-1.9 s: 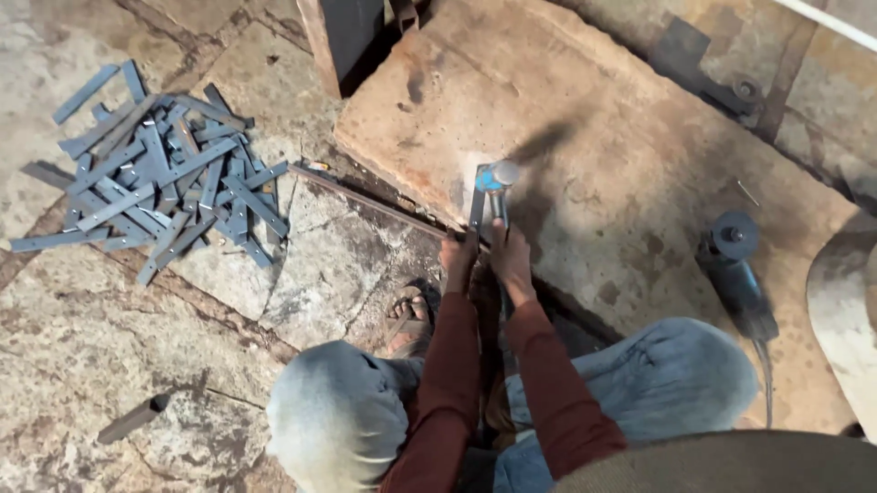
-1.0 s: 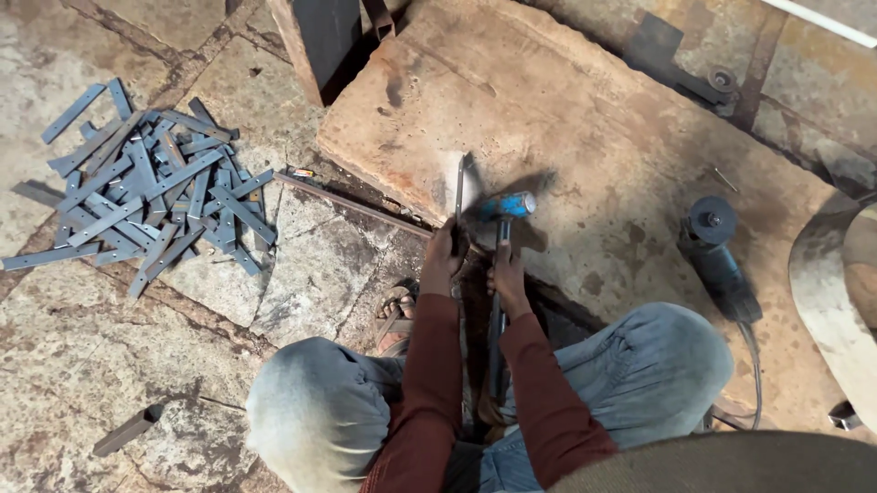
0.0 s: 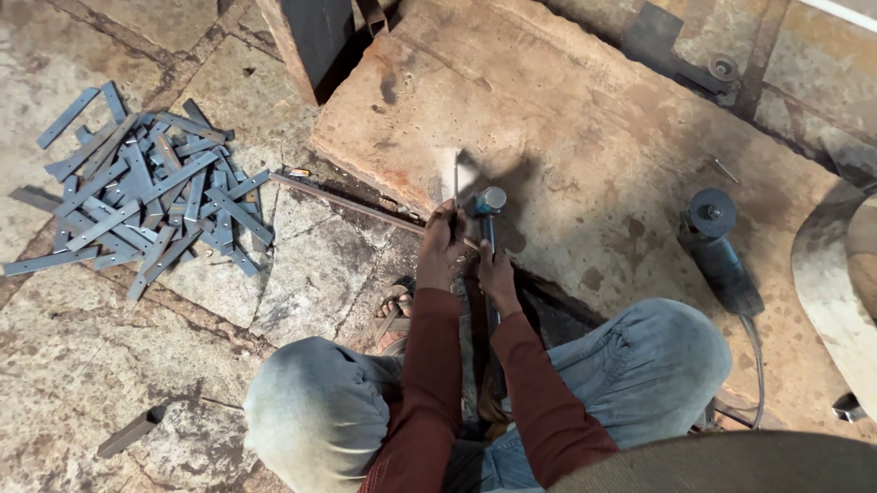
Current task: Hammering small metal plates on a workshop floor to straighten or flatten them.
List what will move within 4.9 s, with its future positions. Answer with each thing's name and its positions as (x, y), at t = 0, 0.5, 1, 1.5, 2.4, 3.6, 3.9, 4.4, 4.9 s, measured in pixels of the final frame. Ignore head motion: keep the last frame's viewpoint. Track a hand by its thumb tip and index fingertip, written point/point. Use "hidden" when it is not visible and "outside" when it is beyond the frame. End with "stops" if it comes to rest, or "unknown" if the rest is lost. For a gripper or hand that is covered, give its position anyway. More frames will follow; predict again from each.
blue-headed hammer: (489, 227) (487, 227) (487, 210) (482, 197) (498, 222) (491, 234) stops
left hand: (450, 207)/(453, 204) (442, 225)/(447, 222) (452, 229)/(453, 237) (455, 230)/(455, 239) (453, 229)/(450, 237) (463, 201)/(458, 208) (453, 200)/(449, 207) stops
right hand: (484, 240)/(489, 253) (483, 241)/(485, 257) (487, 228)/(489, 241) (484, 214)/(483, 230) (493, 233)/(492, 259) (489, 250)/(494, 254) (492, 246)/(492, 260) (491, 249)/(497, 256) (489, 247)/(498, 254)

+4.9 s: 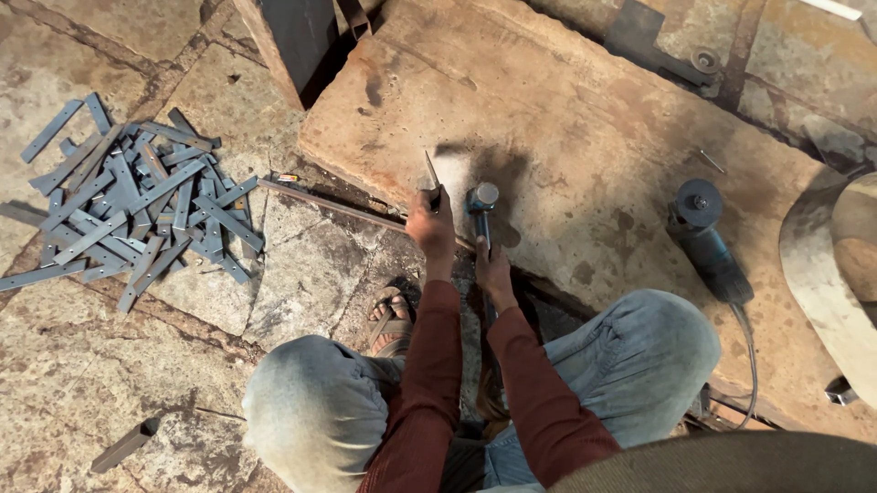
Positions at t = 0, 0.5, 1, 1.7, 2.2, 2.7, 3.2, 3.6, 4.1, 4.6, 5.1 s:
blue-headed hammer: (482, 223) (482, 220) (482, 222) (467, 199) (456, 187) (475, 195) (465, 204) (463, 205) (483, 235) stops
narrow gray metal plate with holes: (433, 179) (438, 194) (439, 195) (449, 195) (446, 200) (450, 192) (446, 198) (444, 189) (448, 188) stops
left hand: (440, 187)/(438, 194) (445, 224)/(441, 230) (438, 222)/(441, 227) (448, 225)/(443, 233) (449, 225)/(444, 233) (451, 221)/(446, 229) (450, 223)/(444, 231) (449, 225)/(445, 236) (450, 213)/(445, 214) (456, 199)/(451, 202) (450, 223)/(445, 217)
right hand: (480, 237)/(489, 244) (478, 234)/(481, 249) (481, 233)/(479, 256) (472, 212)/(478, 224) (461, 211)/(472, 223) (474, 214)/(479, 225) (470, 217)/(475, 234) (471, 228)/(479, 241) (484, 250)/(487, 261) (481, 251)/(472, 255) (481, 243)/(477, 262)

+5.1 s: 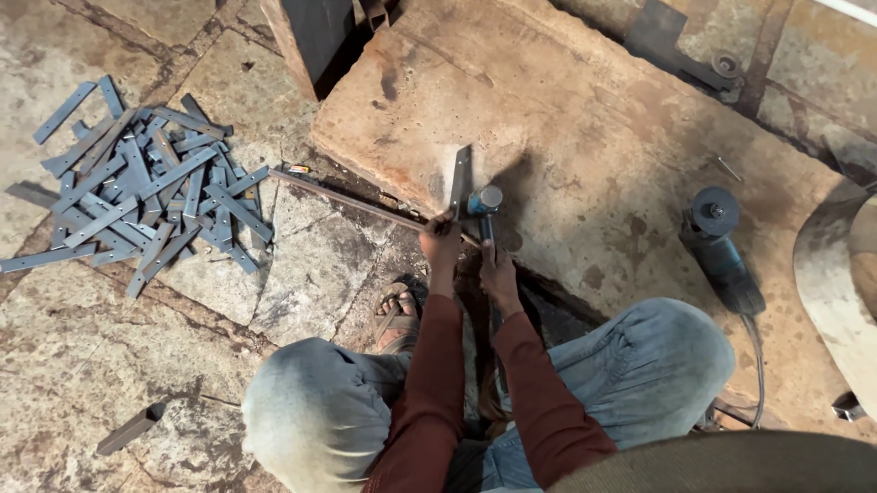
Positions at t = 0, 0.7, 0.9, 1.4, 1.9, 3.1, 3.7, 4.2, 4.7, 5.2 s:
blue-headed hammer: (486, 226) (491, 213) (482, 212) (475, 189) (487, 176) (484, 204) (489, 218) (475, 218) (502, 227) (493, 228)
left hand: (456, 219)/(451, 212) (455, 224)/(450, 232) (457, 224)/(453, 232) (460, 225)/(455, 234) (457, 224)/(452, 232) (464, 224)/(460, 233) (464, 226)/(459, 235) (466, 226)/(460, 234) (459, 217)/(464, 218) (460, 194)/(466, 197)
right hand: (486, 240)/(481, 259) (491, 233)/(488, 255) (486, 229)/(486, 238) (482, 202)/(487, 213) (484, 186)/(490, 203) (486, 217)/(487, 225) (496, 230)/(500, 239) (485, 239)/(488, 236) (502, 242)/(497, 259) (493, 243)/(493, 256)

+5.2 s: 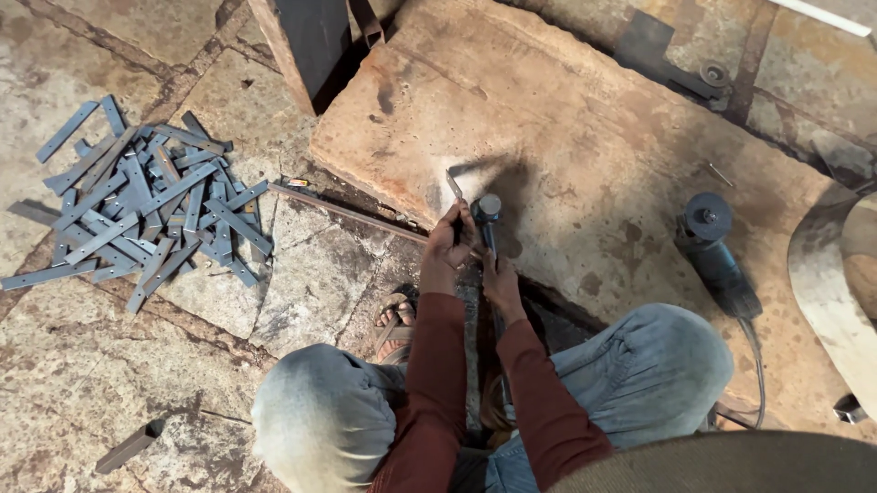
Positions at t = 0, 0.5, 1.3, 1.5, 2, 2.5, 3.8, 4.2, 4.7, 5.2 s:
blue-headed hammer: (488, 234) (489, 235) (487, 234) (486, 233) (487, 233) (487, 232) (486, 233) (486, 230) (484, 215) (478, 217)
left hand: (454, 201)/(460, 204) (455, 208)/(461, 209) (451, 210)/(458, 212) (450, 210)/(457, 212) (451, 212)/(461, 214) (448, 205)/(454, 207) (448, 233)/(448, 237) (453, 231)/(451, 238) (462, 234)/(457, 243) (461, 238)/(455, 247)
right hand: (488, 249)/(488, 262) (488, 249)/(487, 264) (484, 249)/(485, 264) (485, 248)/(485, 263) (485, 247)/(487, 258) (485, 247)/(486, 262) (483, 246)/(484, 265) (489, 247)/(486, 267) (485, 232)/(490, 247) (484, 235)/(487, 244)

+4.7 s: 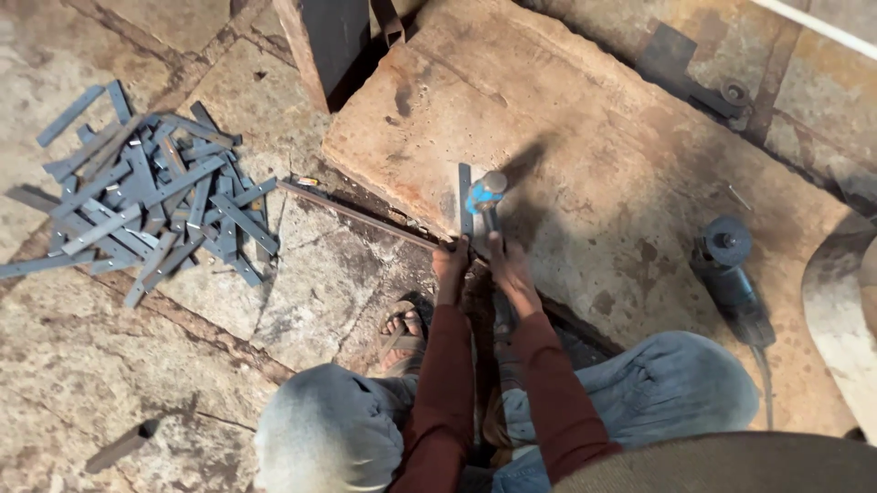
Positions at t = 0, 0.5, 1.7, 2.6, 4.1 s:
blue-headed hammer: (489, 215) (482, 217) (498, 235) (497, 238) (487, 203)
left hand: (464, 233)/(459, 241) (463, 237)/(456, 246) (459, 199)/(467, 208) (453, 225)/(463, 225) (458, 236)/(463, 249)
right hand: (490, 232)/(493, 248) (488, 235)/(489, 244) (496, 250)/(493, 263) (496, 252)/(491, 270) (492, 222)/(494, 240)

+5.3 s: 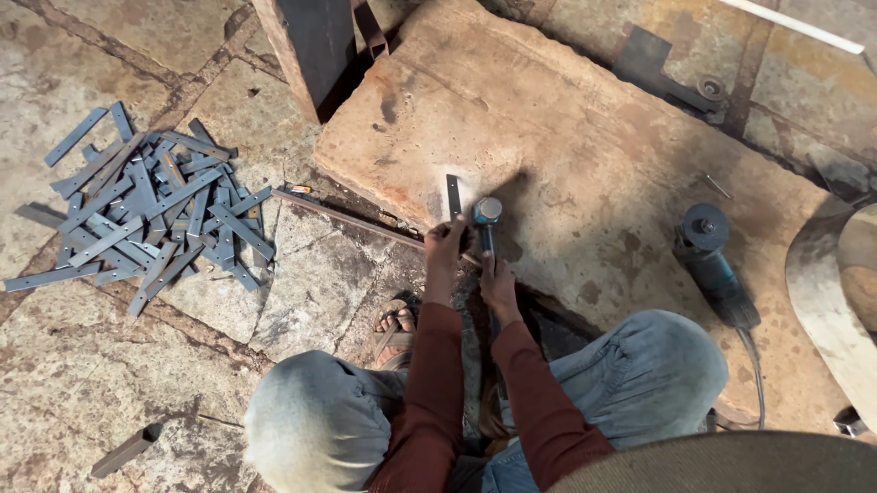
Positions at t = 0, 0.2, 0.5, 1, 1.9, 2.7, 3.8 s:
blue-headed hammer: (486, 236) (485, 237) (486, 235) (486, 235) (484, 237) (480, 232) (463, 219)
narrow gray metal plate with holes: (455, 203) (451, 200) (457, 197) (461, 196) (425, 193) (442, 228) (446, 226)
left hand: (458, 213)/(465, 224) (455, 212)/(451, 220) (463, 208)/(458, 213) (466, 209)/(462, 215) (438, 209)/(423, 200) (437, 243)/(440, 245) (441, 238)/(452, 245)
right hand: (487, 251)/(484, 268) (487, 250)/(487, 269) (486, 249)/(483, 275) (487, 251)/(488, 262) (484, 254)/(486, 264) (481, 247)/(481, 263) (470, 231)/(477, 245)

